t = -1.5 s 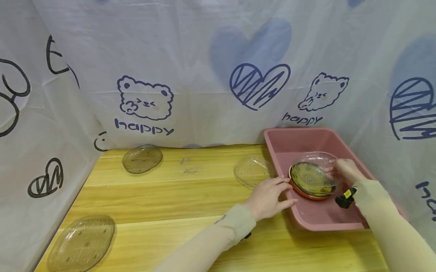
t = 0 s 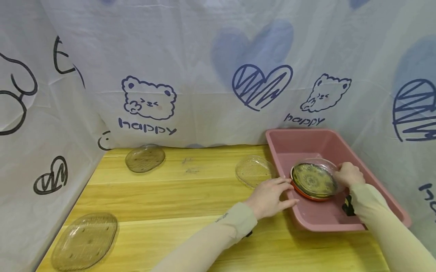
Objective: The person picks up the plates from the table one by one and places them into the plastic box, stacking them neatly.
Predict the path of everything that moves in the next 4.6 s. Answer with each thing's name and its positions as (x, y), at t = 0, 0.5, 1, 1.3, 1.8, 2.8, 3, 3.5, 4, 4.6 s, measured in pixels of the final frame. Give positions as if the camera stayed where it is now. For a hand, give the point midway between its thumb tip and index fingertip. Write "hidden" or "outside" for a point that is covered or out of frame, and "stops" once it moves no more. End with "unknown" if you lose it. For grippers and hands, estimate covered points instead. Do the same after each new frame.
clear plastic plate: (255, 171) (255, 171) (255, 171) (255, 171) (255, 171) (256, 172) (255, 172) (247, 177) (230, 183) (215, 187)
left hand: (290, 190) (290, 190) (290, 191) (286, 188) (255, 177) (246, 181) (245, 181) (232, 180) (213, 180) (197, 174)
right hand: (328, 169) (326, 167) (327, 164) (319, 153) (294, 146) (268, 152) (266, 153) (259, 156) (245, 163) (237, 168)

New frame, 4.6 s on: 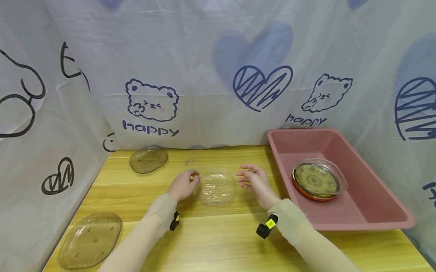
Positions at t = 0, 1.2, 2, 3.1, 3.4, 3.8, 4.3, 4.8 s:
clear plastic plate: (217, 187) (217, 188) (216, 188) (216, 189) (216, 186) (221, 181) (225, 179) (229, 179)
left hand: (199, 174) (204, 185) (202, 179) (202, 179) (203, 176) (206, 170) (210, 167) (214, 168)
right hand: (239, 168) (238, 174) (238, 175) (238, 178) (240, 176) stops

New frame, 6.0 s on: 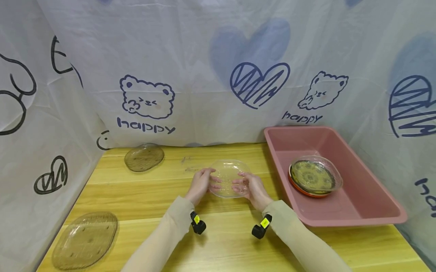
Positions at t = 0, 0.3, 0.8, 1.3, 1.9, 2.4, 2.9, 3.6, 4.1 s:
clear plastic plate: (228, 179) (228, 178) (229, 174) (235, 166) (251, 158) (271, 153) (289, 150) (307, 149) (315, 153)
left hand: (212, 168) (210, 166) (208, 161) (212, 157) (222, 153) (238, 153) (256, 158) (278, 171) (286, 179)
right hand: (237, 173) (238, 172) (239, 168) (246, 161) (262, 154) (280, 150) (295, 149) (309, 147) (318, 148)

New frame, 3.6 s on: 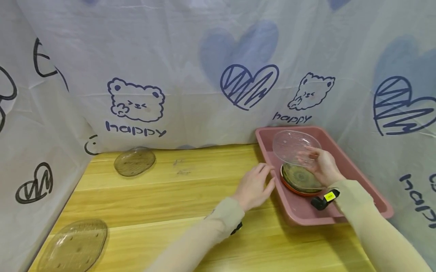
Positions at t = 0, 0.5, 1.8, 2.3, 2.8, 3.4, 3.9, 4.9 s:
clear plastic plate: (297, 149) (305, 153) (312, 164) (310, 167) (310, 169) (307, 172) stops
left hand: (270, 171) (278, 179) stops
right hand: (299, 147) (308, 148) (315, 158) (314, 159) (316, 160) (318, 164) (317, 165) (314, 167)

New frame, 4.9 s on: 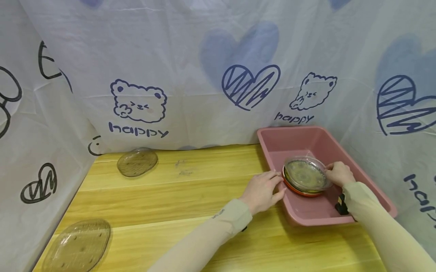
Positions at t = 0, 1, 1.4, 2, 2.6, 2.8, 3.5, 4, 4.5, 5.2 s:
brown translucent plate: (76, 247) (76, 247) (76, 247) (76, 247) (76, 247) (76, 247) (76, 247) (76, 247) (77, 250) (85, 246)
left hand: (278, 181) (279, 181) (279, 181) (256, 169) (207, 169) (185, 176) (121, 207) (105, 216) (105, 218) (113, 215)
right hand: (317, 168) (320, 175) (321, 173) (306, 149) (259, 146) (244, 151) (202, 179) (188, 189) stops

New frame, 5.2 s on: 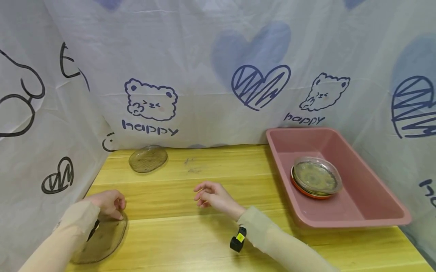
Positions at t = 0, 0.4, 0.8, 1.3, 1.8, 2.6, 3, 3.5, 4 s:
brown translucent plate: (100, 236) (121, 229) (145, 223) (168, 211) (170, 205) (174, 202) (184, 198) (196, 193) (208, 178)
left hand: (125, 209) (141, 203) (152, 199) (160, 194) (160, 195) (166, 193) (175, 189) (186, 185) (197, 170)
right hand: (197, 190) (199, 189) (201, 189) (203, 190) (203, 188) (206, 184) (210, 184) (225, 179) (235, 173)

